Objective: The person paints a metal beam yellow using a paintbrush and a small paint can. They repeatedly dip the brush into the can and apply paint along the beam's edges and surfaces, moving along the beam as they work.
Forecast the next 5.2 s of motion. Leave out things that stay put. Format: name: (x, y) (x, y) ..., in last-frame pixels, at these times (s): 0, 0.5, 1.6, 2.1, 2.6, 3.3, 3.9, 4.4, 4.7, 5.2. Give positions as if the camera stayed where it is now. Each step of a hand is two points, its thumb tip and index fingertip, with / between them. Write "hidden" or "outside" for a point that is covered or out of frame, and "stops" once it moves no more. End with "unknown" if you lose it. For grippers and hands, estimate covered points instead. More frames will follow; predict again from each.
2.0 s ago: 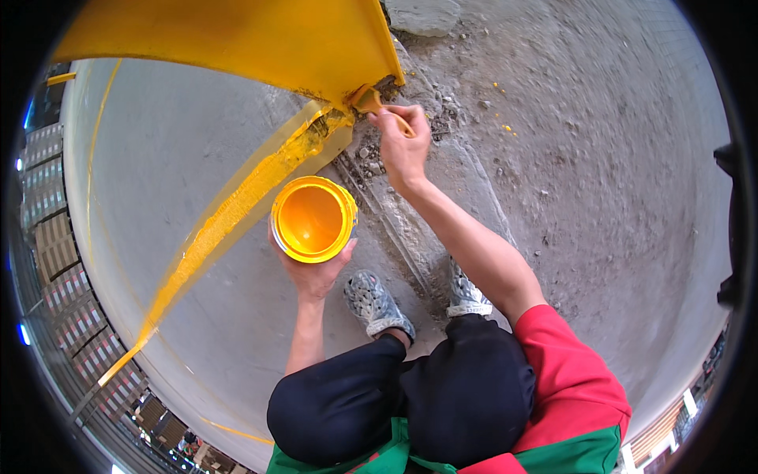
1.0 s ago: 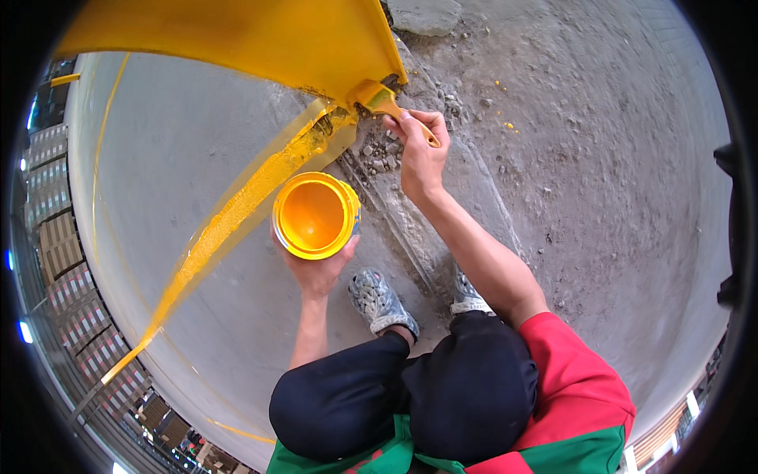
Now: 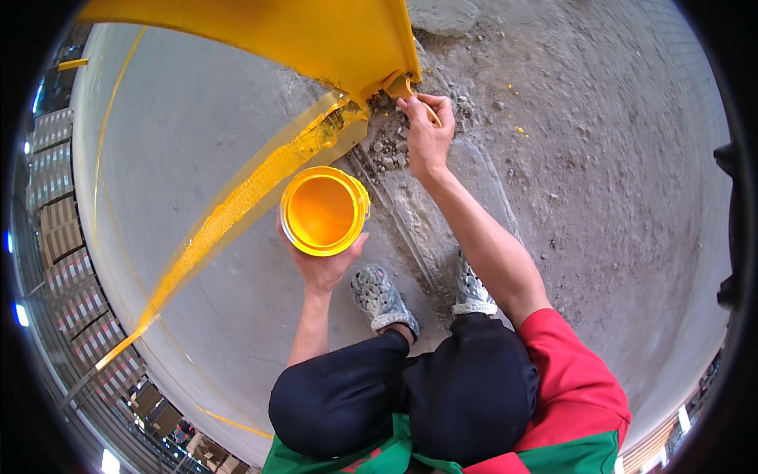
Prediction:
small can of yellow paint: (324, 211) (310, 214) (309, 212) stops
wooden-handled paintbrush: (411, 98) (400, 104) (398, 101) (397, 111) (399, 101) (401, 112) (391, 89) (369, 65) (399, 107) (365, 52)
left hand: (363, 240)/(289, 200) (349, 238)/(290, 199) (345, 235)/(293, 195) (341, 235)/(291, 195) (342, 236)/(292, 194) stops
right hand: (412, 100)/(417, 101) (406, 106)/(406, 105) (399, 104)/(399, 98) (404, 107)/(400, 102) (401, 102)/(397, 97) (397, 105)/(398, 107) (392, 91)/(394, 86) (383, 78)/(384, 71) (396, 104)/(397, 102) (387, 67)/(387, 64)

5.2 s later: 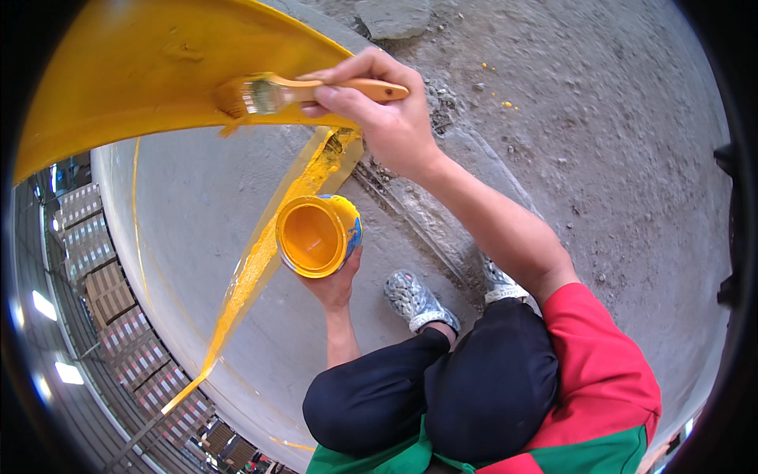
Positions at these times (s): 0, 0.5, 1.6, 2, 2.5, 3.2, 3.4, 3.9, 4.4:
small can of yellow paint: (317, 236) (324, 234) (333, 222) (334, 217) (229, 272) hidden hidden hidden hidden
wooden-handled paintbrush: (308, 91) (323, 108) (214, 27) (214, 73) (94, 402) hidden hidden hidden hidden
left hand: (361, 249)/(294, 222) (365, 250)/(301, 225) (378, 237)/(298, 223) (379, 232)/(296, 219) (293, 311)/(190, 262) unknown
right hand: (330, 97)/(331, 94) (325, 109)/(326, 104) (247, 56)/(240, 67) (240, 81)/(215, 79) (114, 427)/(90, 411) unknown

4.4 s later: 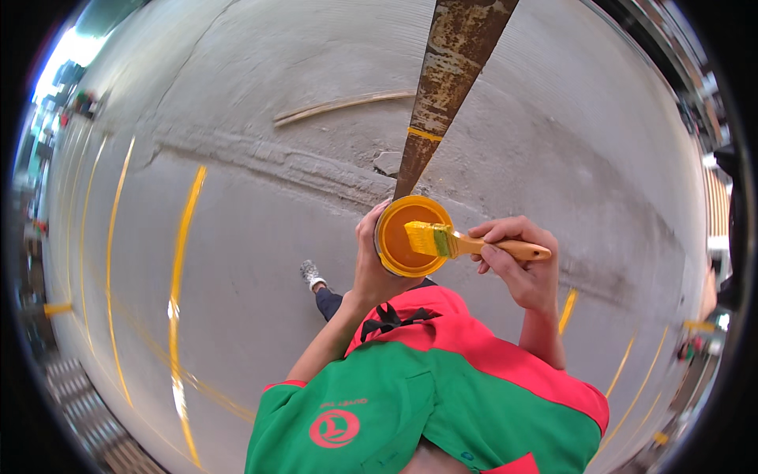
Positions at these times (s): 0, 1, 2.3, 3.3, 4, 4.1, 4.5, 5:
small can of yellow paint: (413, 237) (323, 243) (335, 147) (328, 151) stops
wooden-handled paintbrush: (471, 245) (305, 287) (418, 173) (420, 186) (424, 172) (424, 172) (417, 177) (411, 184)
left hand: (425, 263)/(380, 205) (315, 271)/(318, 198) (324, 178)/(340, 129) (315, 179)/(333, 134) stops
right hand: (484, 244)/(482, 238) (306, 312)/(302, 310) (414, 190)/(422, 195) (419, 200)/(425, 207) (419, 195)/(427, 198) (420, 194)/(427, 197) (413, 193)/(419, 197) (410, 186)/(412, 191)

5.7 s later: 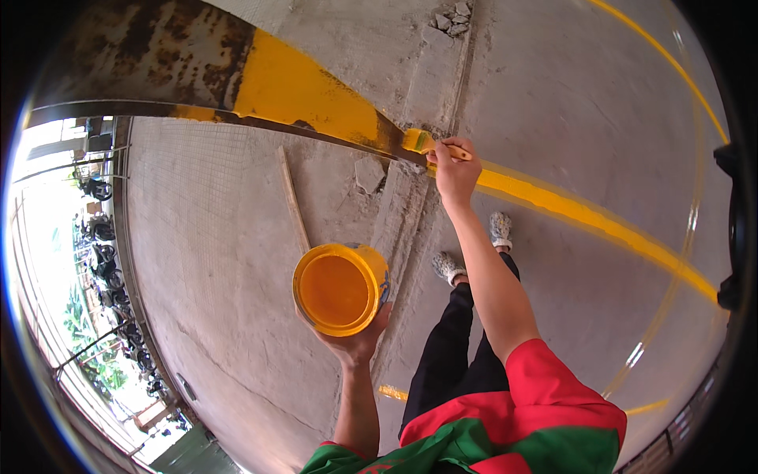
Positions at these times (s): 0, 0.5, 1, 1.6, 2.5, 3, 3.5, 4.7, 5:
wooden-handled paintbrush: (434, 146) (397, 84) (432, 146) (379, 104) (399, 100) (434, 147) (397, 100) (398, 137) (391, 108)
left hand: (387, 307)/(312, 281) (386, 312)/(313, 284) (386, 316)/(318, 289) (380, 314)/(321, 283) (389, 310)/(328, 274) (384, 312)/(324, 278) (390, 317)/(329, 278) (395, 318)/(328, 283) (394, 322)/(323, 288)
right hand: (436, 140)/(439, 142) (455, 106)/(459, 93) (433, 141)/(435, 139) (422, 121)/(422, 107) (422, 109)/(422, 98) (429, 140)/(429, 139) (423, 108)/(422, 103) (400, 137)/(401, 130) (416, 120)/(419, 111)

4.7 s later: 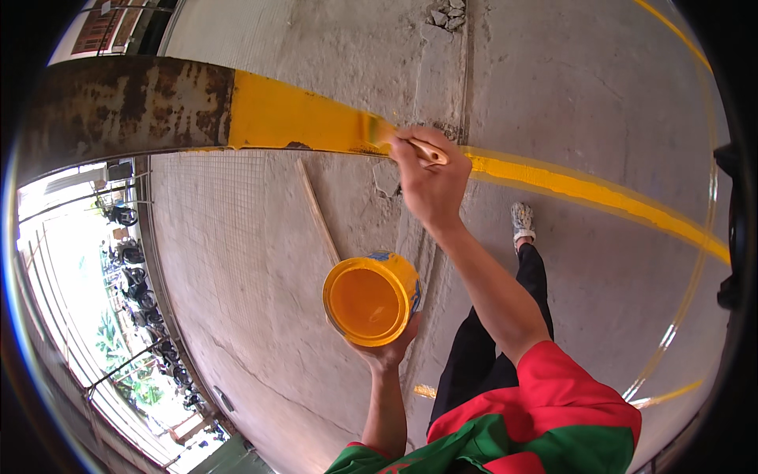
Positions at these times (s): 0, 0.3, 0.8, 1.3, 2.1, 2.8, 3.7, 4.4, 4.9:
wooden-handled paintbrush: (400, 141) (385, 115) (389, 116) (377, 68) (425, 116) (392, 98) (396, 138) (373, 143) (397, 152)
right hand: (402, 140)/(402, 134) (410, 124)/(412, 114) (411, 120)/(412, 110) (425, 75)/(418, 61) (433, 110)/(437, 105) (418, 104)/(419, 97) (453, 150)/(456, 135) (420, 153)/(425, 140) (418, 151)/(423, 144)

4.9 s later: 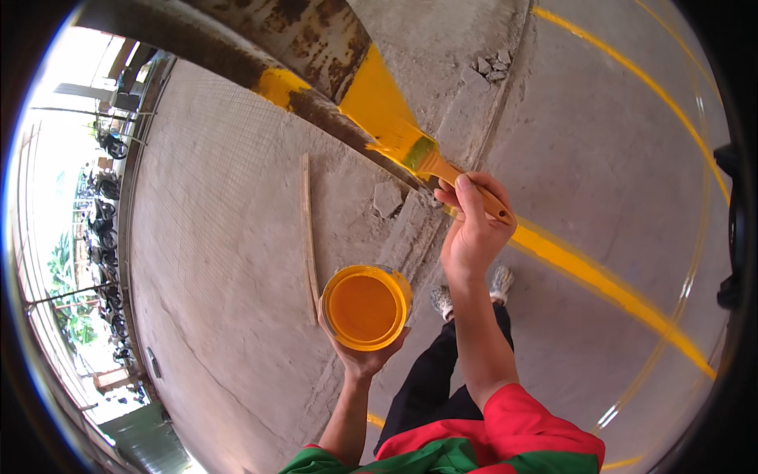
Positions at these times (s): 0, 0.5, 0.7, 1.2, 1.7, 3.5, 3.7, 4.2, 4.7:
small can of yellow paint: (366, 308) (405, 278) (408, 261) (414, 282) (423, 271) (423, 267) (423, 265) (439, 249) (444, 229)
wooden-handled paintbrush: (443, 169) (448, 155) (459, 177) (443, 188) (435, 190) (449, 157) (456, 200) (456, 255) (448, 230)
left hand: (405, 331)/(339, 293) (439, 294)/(374, 272) (441, 275)/(384, 259) (445, 286)/(391, 283) (454, 276)/(400, 273) (449, 272)/(400, 267) (450, 270)/(400, 267) (458, 264)/(411, 247) (451, 245)/(424, 216)
right hand: (463, 174)/(467, 170) (461, 165)/(467, 157) (470, 189)/(473, 183) (443, 184)/(440, 194) (437, 184)/(428, 197) (451, 156)/(443, 164) (461, 200)/(458, 202) (457, 254)/(455, 251) (448, 228)/(450, 224)

